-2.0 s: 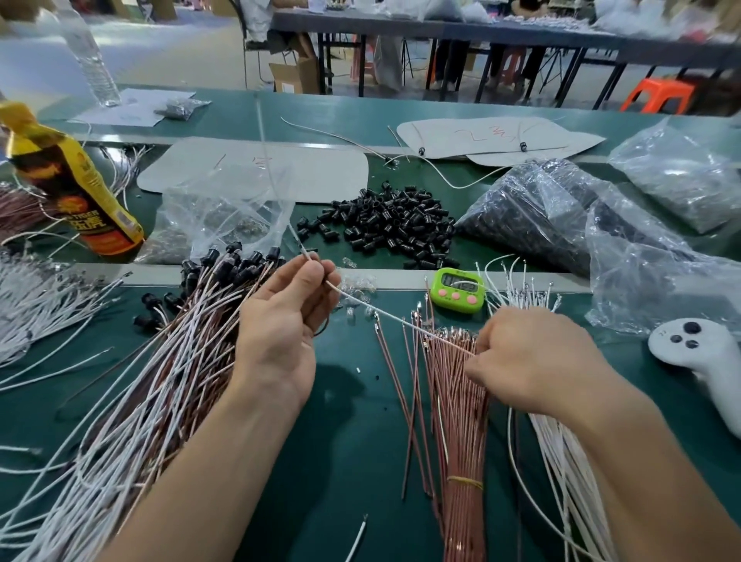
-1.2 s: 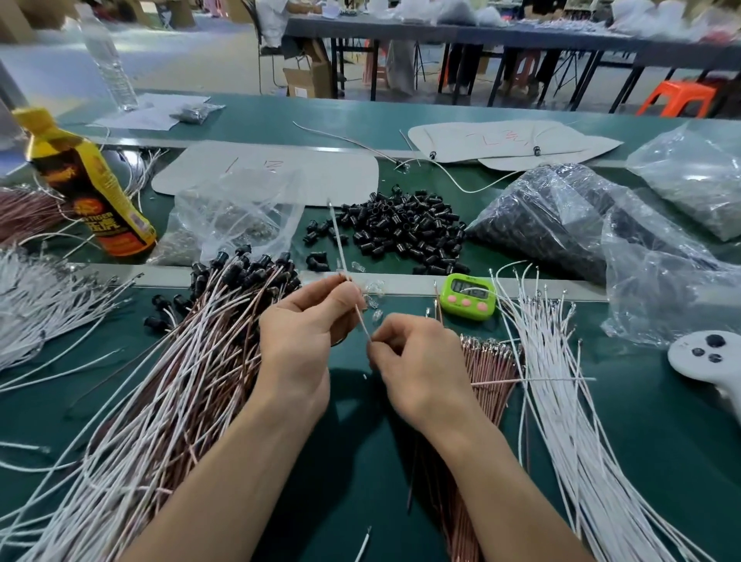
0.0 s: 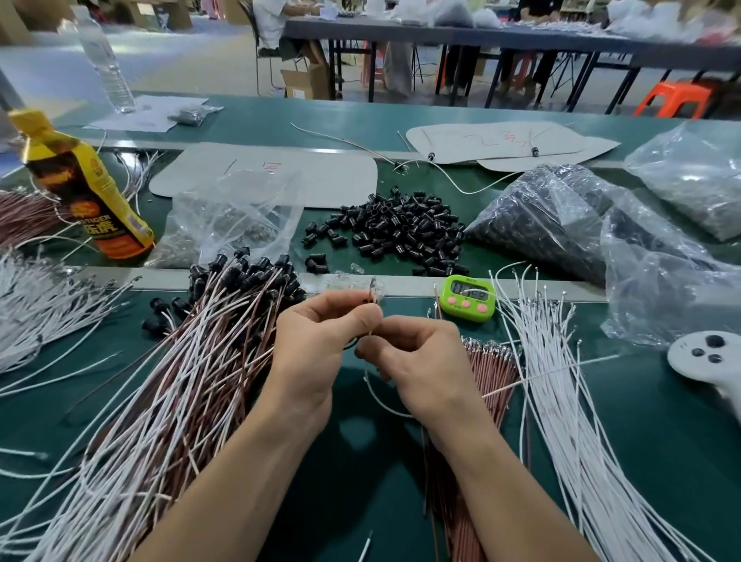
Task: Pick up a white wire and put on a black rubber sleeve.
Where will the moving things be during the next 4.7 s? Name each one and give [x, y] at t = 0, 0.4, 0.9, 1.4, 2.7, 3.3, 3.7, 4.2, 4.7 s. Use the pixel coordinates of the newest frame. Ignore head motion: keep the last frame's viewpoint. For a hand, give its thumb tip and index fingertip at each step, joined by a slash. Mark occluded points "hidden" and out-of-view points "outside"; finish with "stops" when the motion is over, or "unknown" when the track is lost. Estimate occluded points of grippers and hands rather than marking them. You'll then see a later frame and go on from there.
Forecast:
white wire: [399, 414] [405, 424] [409, 424] [411, 427] [424, 474] [427, 476] [425, 479] [421, 488] [417, 489]
black rubber sleeve: [368, 328] [372, 331] [375, 326] [356, 323] [383, 361] [385, 357] [385, 360] hidden hidden
left hand: [378, 317]/[375, 302] [380, 310]/[382, 298] [379, 305]/[384, 299] [361, 298]/[367, 299] [402, 338]/[401, 331] [400, 329]/[401, 324] [402, 333]/[406, 329] [406, 344]/[414, 337] [395, 342]/[410, 332]
right hand: [357, 342]/[349, 336] [360, 341]/[359, 341] [367, 345]/[370, 342] [406, 319]/[391, 306] [417, 315]/[408, 298] [404, 311]/[407, 309] [406, 323]/[405, 321] [405, 332]/[402, 339] [403, 325]/[399, 336]

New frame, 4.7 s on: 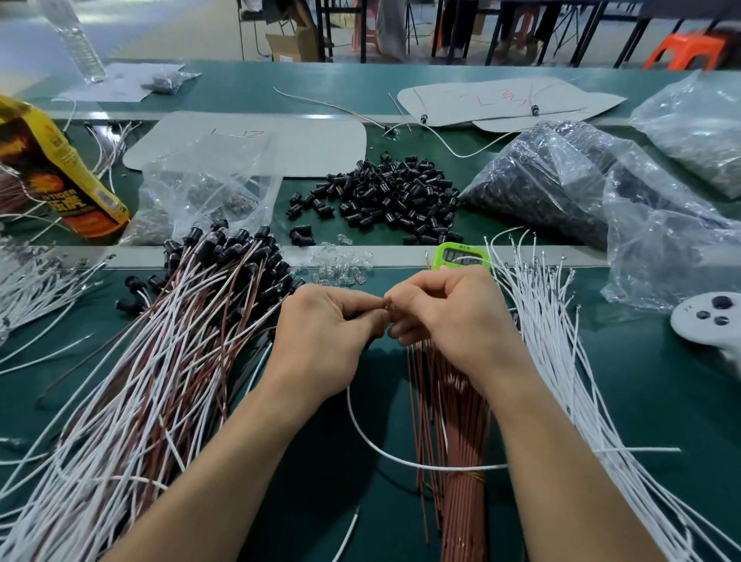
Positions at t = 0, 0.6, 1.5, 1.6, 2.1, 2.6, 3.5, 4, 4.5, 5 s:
white wire: [409, 463] [409, 471] [410, 468] [408, 466] [405, 454] [416, 439] [418, 450] [419, 457] [418, 459] [415, 464]
black rubber sleeve: hidden [366, 350] [366, 333] [362, 331] [355, 326] [371, 319] [377, 337] [377, 343] [376, 350] [378, 357]
copper-brown wire: hidden hidden hidden hidden hidden [348, 342] hidden hidden [356, 360] hidden
small clear plastic piece: hidden hidden [383, 286] [379, 282] [360, 278] [368, 283] [384, 291] [388, 299] [395, 311] [399, 318]
left hand: [385, 314]/[399, 303] [390, 323]/[403, 309] [385, 304]/[386, 295] [383, 299]/[384, 291] [372, 288]/[372, 285] [368, 290]/[371, 286] [380, 306]/[387, 300] [381, 311]/[390, 306] [386, 321]/[400, 316] [389, 329]/[407, 318]
right hand: [392, 297]/[387, 308] [396, 310]/[388, 310] [387, 311]/[385, 309] [383, 312]/[379, 316] [348, 313]/[359, 294] [369, 286]/[378, 279] [381, 312]/[387, 317] [378, 322]/[390, 328] [381, 336]/[398, 312] [390, 344]/[384, 310]

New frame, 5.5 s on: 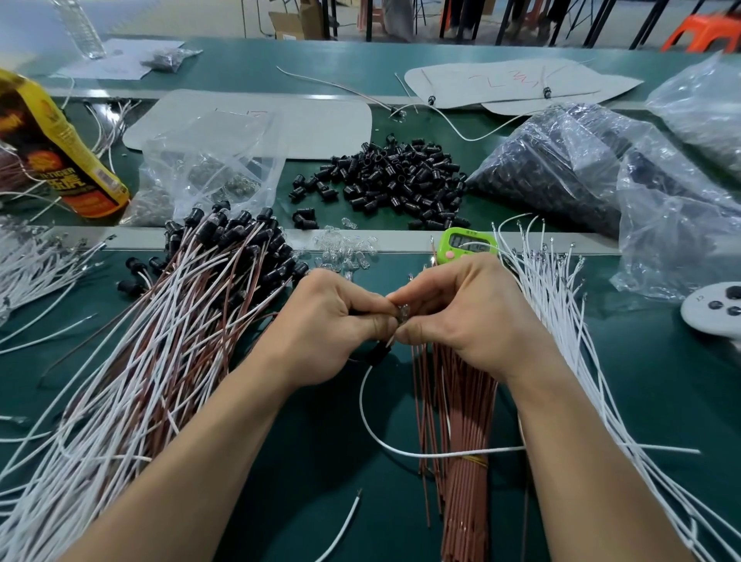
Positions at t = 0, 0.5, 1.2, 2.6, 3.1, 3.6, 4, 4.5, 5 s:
white wire: [411, 454] [418, 444] [423, 439] [419, 435] [421, 437] [412, 450] [409, 452] [406, 449] [410, 438]
black rubber sleeve: [377, 353] [382, 335] [388, 326] [378, 320] [377, 325] [371, 349] [368, 345] [366, 339] [366, 334]
small clear plastic piece: [404, 312] [400, 292] [412, 288] [384, 269] [386, 270] [391, 298] [392, 289] [394, 287] [396, 283]
left hand: [393, 324]/[409, 317] [397, 302]/[410, 285] [401, 298]/[408, 293] [381, 281]/[385, 282] [383, 284]/[389, 284] [390, 318]/[394, 309] [389, 309]/[396, 310] [389, 296]/[397, 297] [394, 297]/[396, 282]
right hand: [391, 339]/[384, 298] [393, 315]/[387, 287] [402, 311]/[402, 284] [381, 291]/[388, 261] [386, 289]/[390, 284] [384, 316]/[375, 282] [384, 304]/[378, 271] [386, 294]/[388, 267] [395, 280]/[391, 262]

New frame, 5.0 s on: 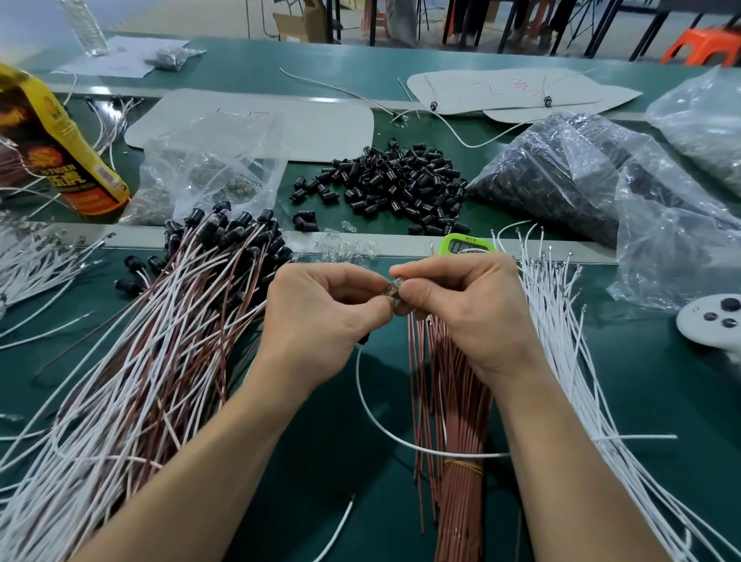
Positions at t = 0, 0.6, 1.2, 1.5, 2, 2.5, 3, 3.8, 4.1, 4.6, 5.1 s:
white wire: [405, 444] [407, 446] [409, 444] [408, 446] [410, 441] [409, 428] [402, 446] [393, 429] [388, 426] [388, 433] [389, 425]
black rubber sleeve: [364, 338] [362, 345] [365, 342] [366, 340] [372, 325] [377, 310] [394, 302] [395, 294] [394, 286] [383, 284] [387, 287]
copper-brown wire: hidden hidden hidden hidden hidden [397, 296] hidden hidden hidden [357, 298] [358, 302]
small clear plastic piece: [395, 289] [401, 297] [399, 291] [397, 294] [406, 290] [420, 281] [412, 288] [412, 286] [411, 281] [399, 282] [402, 285]
left hand: [393, 302]/[395, 287] [398, 306]/[406, 291] [391, 302]/[395, 287] [389, 305]/[393, 261] [400, 307]/[399, 289] [392, 331]/[395, 315] [403, 321]/[410, 298] [406, 318]/[391, 294] [395, 301]/[386, 290] [383, 294]/[394, 284] [394, 296]/[392, 290]
right hand: [394, 285]/[390, 267] [400, 302]/[393, 292] [397, 297]/[395, 291] [397, 297]/[393, 289] [407, 292]/[402, 288] [417, 286]/[410, 281] [408, 294]/[398, 289] [411, 267]/[394, 281] [415, 265]/[379, 269] [402, 274]/[381, 264] [406, 275]/[381, 265]

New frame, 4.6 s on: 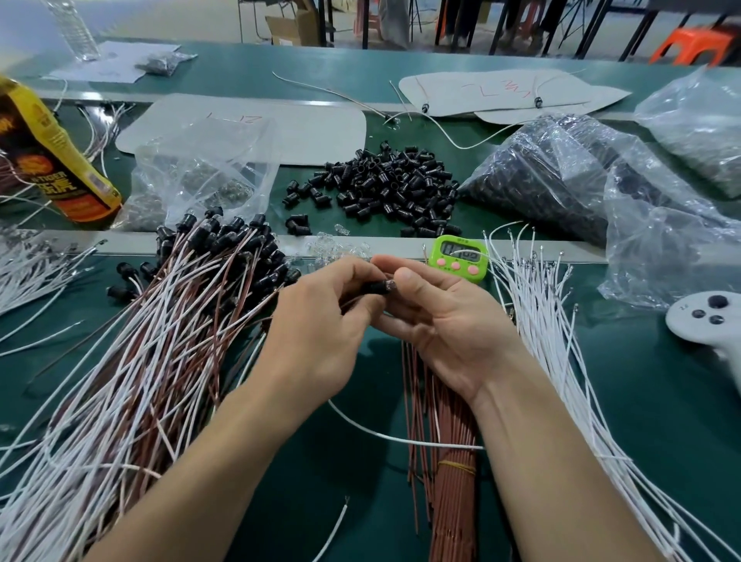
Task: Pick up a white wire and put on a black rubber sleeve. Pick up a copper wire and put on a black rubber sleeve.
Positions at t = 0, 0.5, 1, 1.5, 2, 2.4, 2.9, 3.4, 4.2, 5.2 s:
white wire: [382, 436] [382, 428] [381, 430] [377, 424] [368, 423] [375, 404] [363, 404] [250, 378] [242, 435] hidden
black rubber sleeve: [375, 287] [379, 290] [384, 282] [383, 280] [382, 281] [380, 285] [372, 262] [502, 139] [250, 233] hidden
copper-brown wire: [350, 301] [350, 305] [352, 301] hidden hidden hidden hidden [379, 233] [225, 340] hidden
left hand: [376, 297]/[386, 286] [386, 299]/[384, 293] [397, 294]/[373, 283] [375, 285]/[370, 283] [372, 286]/[375, 280] [372, 289]/[376, 284] [354, 275]/[372, 246] [337, 255]/[364, 259] [68, 374]/[83, 377] [352, 273]/[366, 273]
right hand: [394, 277]/[373, 267] [398, 278]/[373, 269] [407, 268]/[394, 270] [400, 265]/[362, 283] [396, 269]/[355, 284] [392, 271]/[358, 284] [359, 284]/[347, 274] [473, 147]/[456, 145] [255, 243]/[278, 272] [419, 345]/[428, 329]

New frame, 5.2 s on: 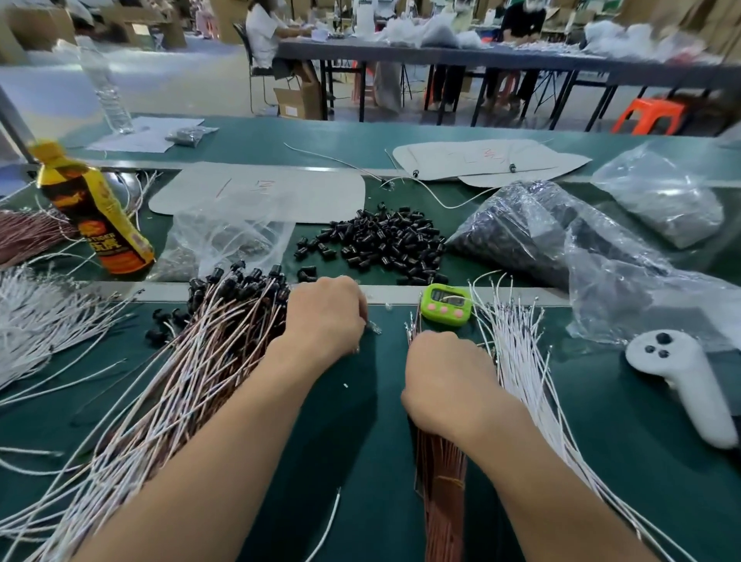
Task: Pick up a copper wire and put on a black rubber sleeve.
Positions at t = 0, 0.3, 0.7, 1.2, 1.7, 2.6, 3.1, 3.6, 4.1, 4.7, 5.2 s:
copper-brown wire: hidden [413, 336] [433, 255] [395, 284] [382, 295] [450, 288] [445, 294] [456, 295] [454, 307] [443, 306] [445, 315]
left hand: [354, 317]/[366, 316] [391, 307]/[390, 306] [382, 322]/[392, 322] [270, 232]/[281, 235] [282, 234]/[290, 240] [355, 358]/[350, 335] [367, 363]/[368, 340] [367, 355]/[370, 333] [372, 343]/[378, 326] [367, 337]/[369, 345] [380, 356]/[374, 333]
right hand: [413, 378]/[419, 364] [412, 336]/[416, 353] [413, 289]/[405, 295] [368, 315]/[370, 313] [357, 327]/[363, 322] [402, 316]/[405, 313] [398, 317]/[400, 316] [399, 317]/[401, 318] [398, 321]/[408, 320] [387, 332]/[392, 329] [375, 334]/[377, 339]

